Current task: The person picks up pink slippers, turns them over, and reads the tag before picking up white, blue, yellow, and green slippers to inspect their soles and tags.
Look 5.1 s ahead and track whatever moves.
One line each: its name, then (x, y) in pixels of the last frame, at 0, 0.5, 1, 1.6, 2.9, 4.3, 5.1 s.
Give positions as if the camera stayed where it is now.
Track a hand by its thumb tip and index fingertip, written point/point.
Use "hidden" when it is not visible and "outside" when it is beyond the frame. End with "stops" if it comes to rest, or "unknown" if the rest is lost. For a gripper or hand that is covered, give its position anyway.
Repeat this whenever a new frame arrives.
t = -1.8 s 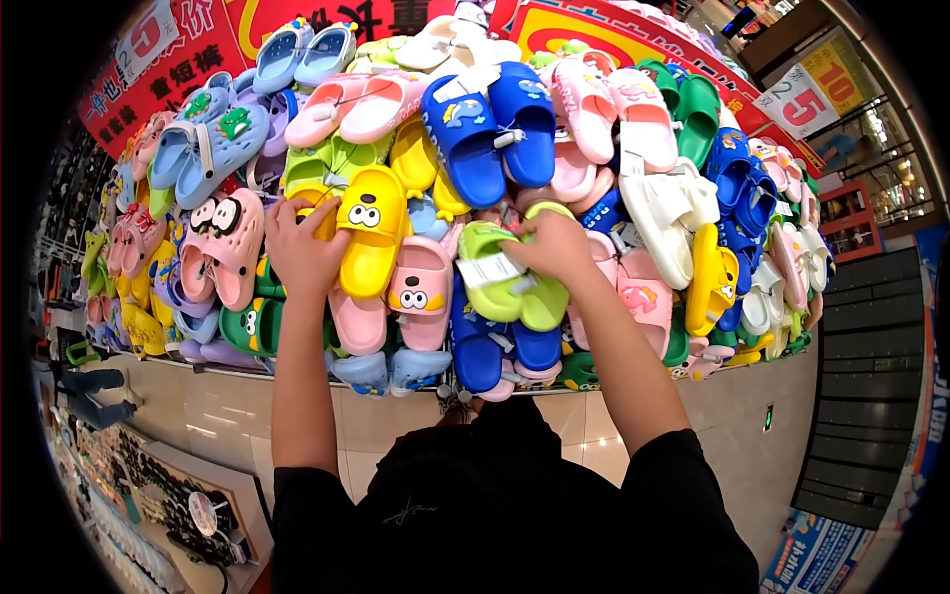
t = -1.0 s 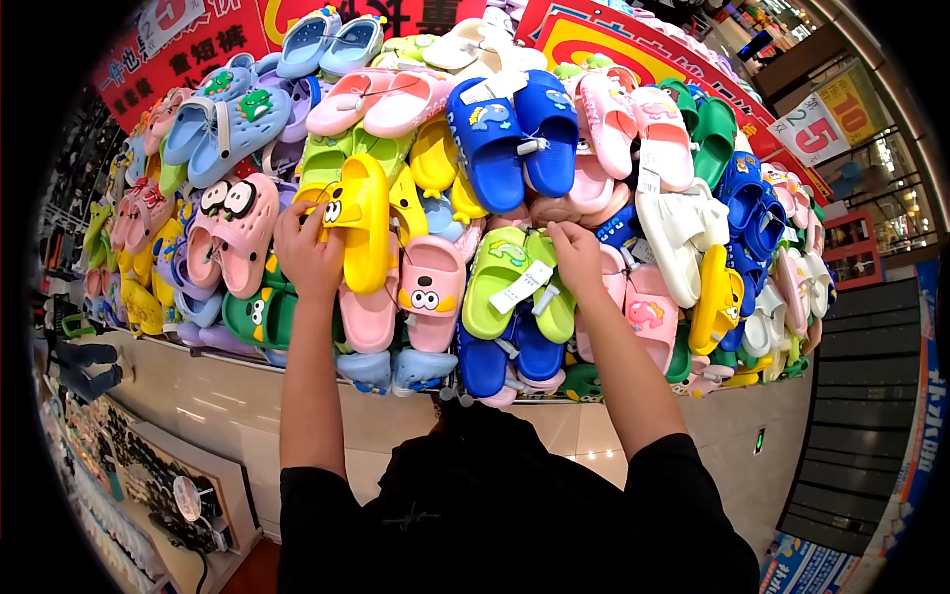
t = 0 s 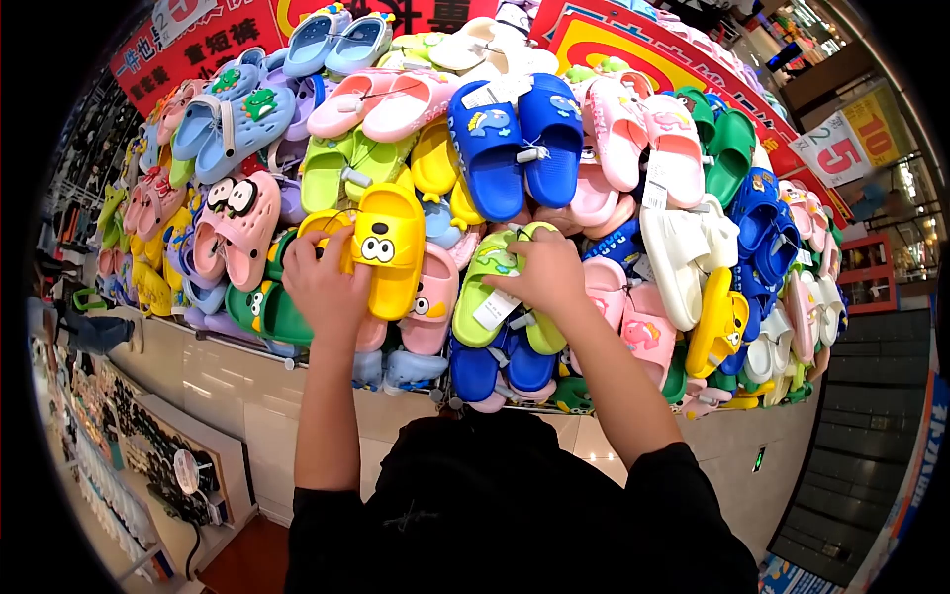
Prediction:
pair of yellow cartoon-face slippers: (371, 248) (381, 250) (380, 250) (381, 245) (376, 271) (397, 364) (420, 438)
left hand: (357, 258)/(345, 229) (369, 253)/(358, 230) (371, 251)/(361, 228) (376, 252)/(362, 227) (365, 277)/(348, 250) (309, 345)/(373, 315) (381, 388)/(436, 381)
right hand: (494, 288)/(514, 257) (501, 280)/(533, 252) (499, 290)/(521, 245) (492, 293)/(520, 251) (422, 315)/(441, 231) (434, 380)/(488, 306) (445, 463)/(516, 393)

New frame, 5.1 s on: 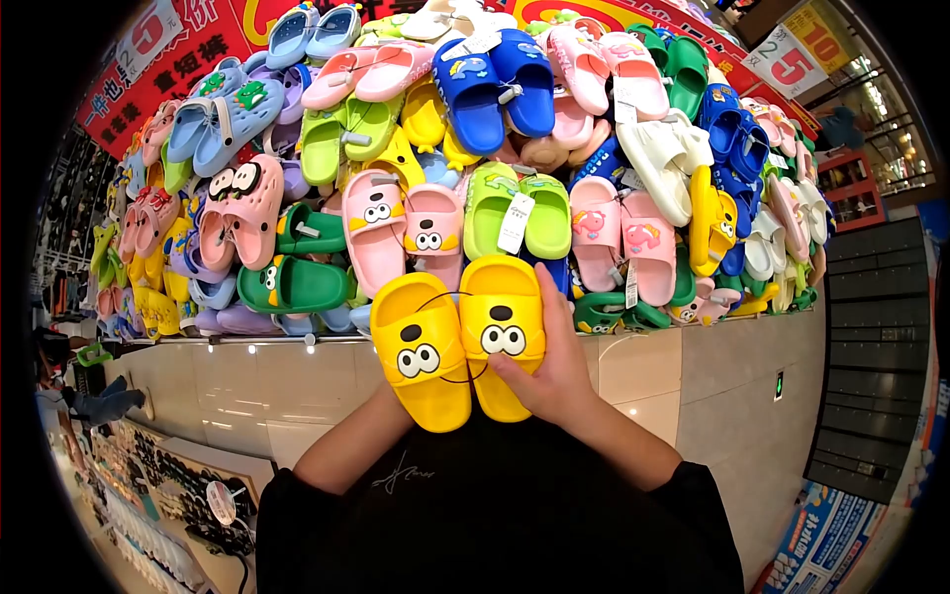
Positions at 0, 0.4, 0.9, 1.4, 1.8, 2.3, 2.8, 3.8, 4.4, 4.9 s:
pair of yellow cartoon-face slippers: (462, 339) (408, 329) (410, 319) (402, 304) (418, 303) (481, 291) (481, 267) (554, 255) (506, 266) (496, 281)
left hand: (415, 301)/(467, 284) (394, 307)/(444, 295) (360, 313)/(376, 295) (322, 303)/(340, 275) (346, 296)/(360, 271) (407, 275)/(423, 251) (445, 281)/(430, 247) (525, 269)/(494, 228) (461, 263)/(456, 240) (459, 287)/(439, 264)
right hand: (491, 357)/(546, 268) (432, 421)/(443, 379) (433, 385)/(444, 349) (473, 330)/(459, 295) (459, 316)/(461, 280) (524, 296)/(527, 274) (515, 269)/(519, 252) (602, 251)/(591, 233) (552, 318)/(546, 238) (544, 339)/(530, 252)

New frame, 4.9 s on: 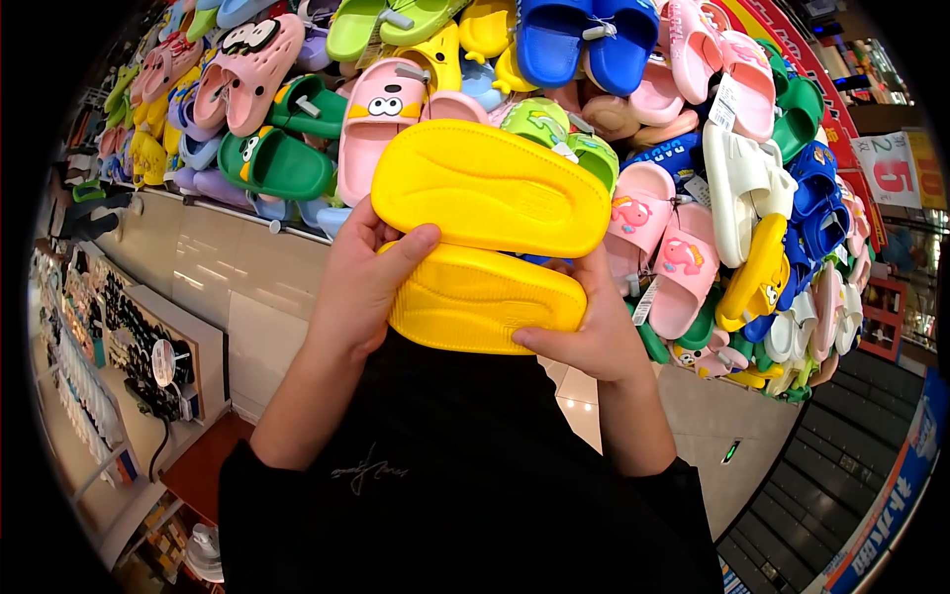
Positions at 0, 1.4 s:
pair of yellow cartoon-face slippers: (487, 238) (508, 229)
left hand: (433, 227)/(425, 188) (461, 226)/(444, 175)
right hand: (517, 338)/(548, 218) (545, 290)/(568, 216)

